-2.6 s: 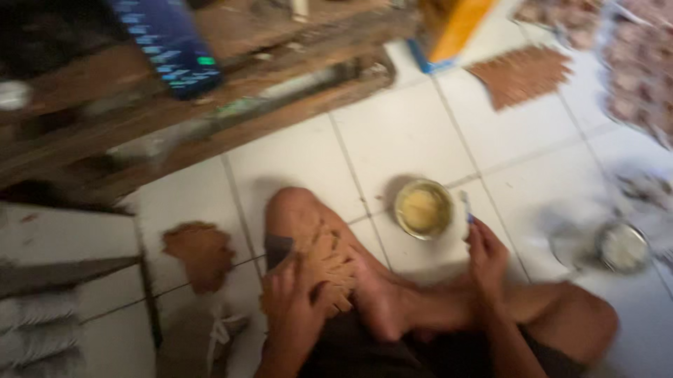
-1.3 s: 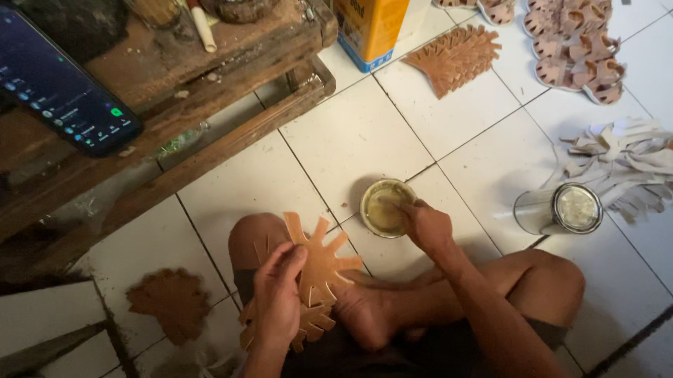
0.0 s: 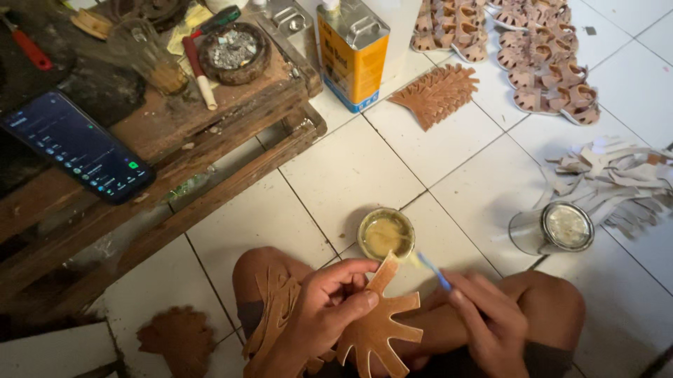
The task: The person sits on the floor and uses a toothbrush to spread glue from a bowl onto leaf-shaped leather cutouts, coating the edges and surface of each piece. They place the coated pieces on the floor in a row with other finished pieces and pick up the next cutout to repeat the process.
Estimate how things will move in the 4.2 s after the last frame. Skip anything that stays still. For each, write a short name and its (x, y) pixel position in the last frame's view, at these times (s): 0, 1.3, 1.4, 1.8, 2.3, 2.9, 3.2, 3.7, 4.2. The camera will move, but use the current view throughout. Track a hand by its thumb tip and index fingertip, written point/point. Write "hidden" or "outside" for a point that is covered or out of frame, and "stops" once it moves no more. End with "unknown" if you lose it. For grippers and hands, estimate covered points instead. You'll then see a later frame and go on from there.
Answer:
blue toothbrush: (440, 278) (469, 262) (455, 280) (450, 285) (459, 270) (424, 276) (470, 260) (434, 275) (435, 279)
tan leaf-shaped leather cutout: (373, 318) (378, 298) (370, 294) (371, 293) (357, 284) (361, 293) (345, 290) (353, 293) (358, 294)
left hand: (373, 298)/(380, 271) (386, 305)/(391, 281) (382, 294)/(390, 278) (382, 294)/(388, 273) (374, 285)/(366, 263) (379, 304)/(374, 284) (359, 285)/(354, 263) (374, 284)/(375, 260) (380, 288)/(380, 262)
right hand: (449, 294)/(443, 272) (480, 281)/(473, 260) (473, 300)/(467, 280) (459, 297)/(454, 275) (474, 289)/(465, 271) (448, 294)/(443, 269) (478, 281)/(476, 262) (449, 295)/(444, 274) (454, 300)/(446, 279)

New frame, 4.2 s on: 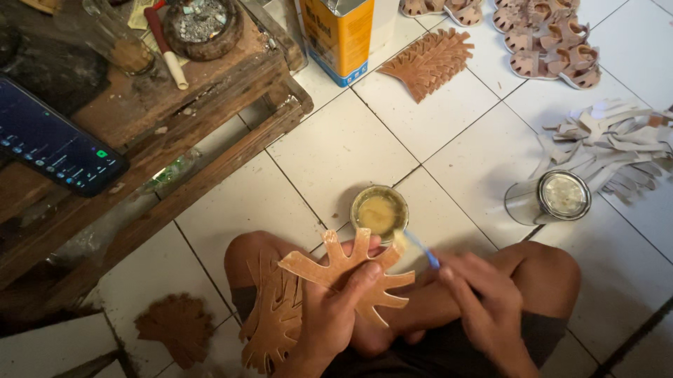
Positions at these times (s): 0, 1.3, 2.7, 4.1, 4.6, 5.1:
blue toothbrush: (429, 256) (435, 265) (442, 241) (422, 231) (462, 215) (441, 158)
tan leaf-shaped leather cutout: (350, 275) (336, 256) (333, 238) (319, 225) (323, 200) (379, 120)
left hand: (372, 269)/(371, 242) (358, 254)/(357, 232) (355, 241)/(354, 215) (352, 234)/(359, 226) (324, 216)/(330, 209) (363, 136)/(365, 137)
right hand: (448, 277)/(440, 256) (448, 275)/(443, 254) (435, 261)/(426, 249) (438, 256)/(433, 239) (471, 229)/(464, 223) (443, 168)/(442, 164)

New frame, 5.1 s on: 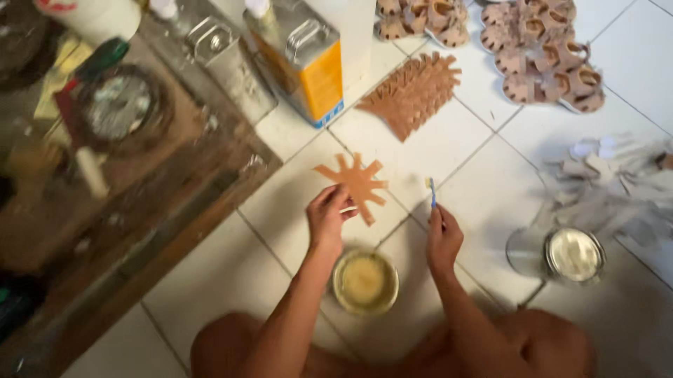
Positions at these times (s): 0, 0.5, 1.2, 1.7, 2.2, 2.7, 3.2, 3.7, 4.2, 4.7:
blue toothbrush: (433, 198) (424, 202) (421, 204) (423, 204) (429, 199) (382, 262) (438, 275) (532, 297) (440, 324) (427, 245)
tan leaf-shaped leather cutout: (356, 184) (384, 114) stops
left hand: (344, 188)/(347, 187) (370, 127)/(370, 135) (368, 130)/(368, 132) (366, 146)/(365, 149) (196, 276)/(206, 279) (196, 377)/(200, 375) outside outside outside/(283, 370) outside
right hand: (436, 210)/(435, 204) (429, 216)/(429, 208) (425, 217)/(427, 210) (427, 215)/(428, 207) (431, 211)/(428, 204) (389, 274)/(390, 269) (482, 309)/(473, 294) (549, 332)/(540, 314) (458, 352)/(448, 327) (442, 264)/(431, 252)

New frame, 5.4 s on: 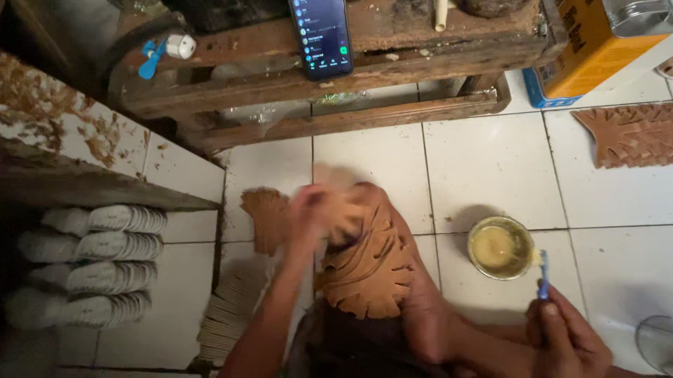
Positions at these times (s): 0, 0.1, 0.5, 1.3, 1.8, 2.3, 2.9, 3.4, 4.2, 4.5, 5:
blue toothbrush: (544, 283) (533, 289) (519, 303) (560, 325) (540, 313) (529, 333) (572, 330) (528, 347) (517, 337) (515, 339) (529, 327)
tan leaf-shaped leather cutout: (339, 210) (399, 236) (460, 318) (473, 311) (477, 317) (463, 303) (441, 293) (450, 297) (445, 281) stops
left hand: (326, 205)/(328, 197) (394, 229)/(396, 226) (470, 300)/(486, 277) (480, 308)/(491, 296) (482, 309)/(496, 294) (465, 317)/(480, 299) (456, 306)/(461, 288) (472, 310)/(480, 279) (465, 289)/(461, 261) stops
right hand: (545, 310)/(544, 292) (541, 313)/(539, 292) (527, 327)/(530, 302) (568, 354)/(574, 332) (552, 343)/(549, 320) (538, 360)/(540, 334) (576, 358)/(568, 336) (535, 366)/(538, 340) (527, 365)/(528, 342) (522, 358)/(525, 335) (515, 345)/(506, 327)

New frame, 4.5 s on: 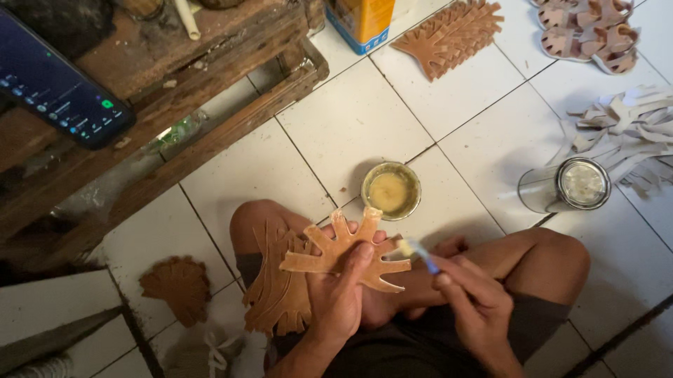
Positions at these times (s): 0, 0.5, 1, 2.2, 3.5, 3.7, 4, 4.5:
blue toothbrush: (428, 261) (437, 242) (427, 250) (433, 241) (435, 241) (421, 238) (417, 203) (479, 205)
tan leaf-shaped leather cutout: (347, 256) (348, 254) (328, 231) (331, 228) (330, 222) (334, 220) (324, 214) (310, 209)
left hand: (364, 249)/(349, 227) (363, 251)/(350, 226) (350, 238)/(330, 203) (356, 246)/(341, 213) (357, 234)/(353, 207) (363, 233)/(365, 217) (350, 222)/(353, 211) (337, 217)/(337, 206)
right hand: (440, 273)/(433, 253) (434, 264)/(423, 253) (441, 268)/(435, 248) (445, 261)/(438, 241) (446, 261)/(441, 242) (435, 258)/(430, 241) (428, 214)/(425, 203) (487, 218)/(486, 205)

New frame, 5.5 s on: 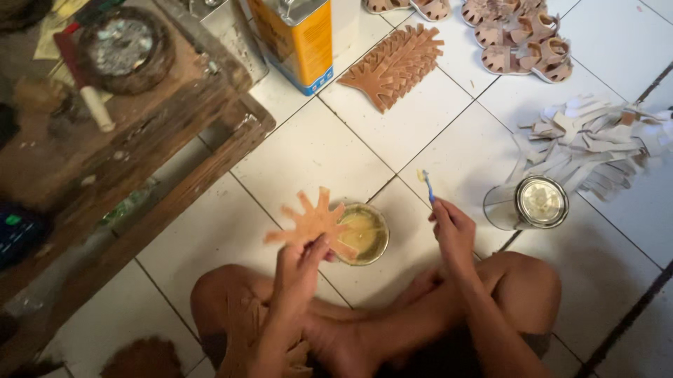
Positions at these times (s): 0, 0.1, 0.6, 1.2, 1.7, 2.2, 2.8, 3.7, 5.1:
blue toothbrush: (430, 193) (428, 179) (419, 172) (415, 175) (415, 176) (415, 175) (415, 176) (414, 176) (394, 225)
tan leaf-shaped leather cutout: (317, 225) (323, 204) (356, 101) (360, 86) (362, 83) (350, 109) (357, 90) (361, 87) (366, 89)
left hand: (327, 237)/(332, 234) (327, 219)/(326, 218) (350, 116)/(353, 124) (353, 101)/(356, 108) (353, 103)/(355, 110) (341, 133)/(345, 138) (347, 109)/(350, 112) (352, 104)/(352, 108) (249, 351)/(246, 342)
right hand: (437, 204)/(431, 200) (433, 189)/(427, 188) (422, 182)/(423, 178) (418, 186)/(419, 181) (417, 185)/(420, 180) (418, 184)/(421, 180) (418, 186)/(420, 181) (417, 186)/(419, 181) (414, 238)/(412, 230)

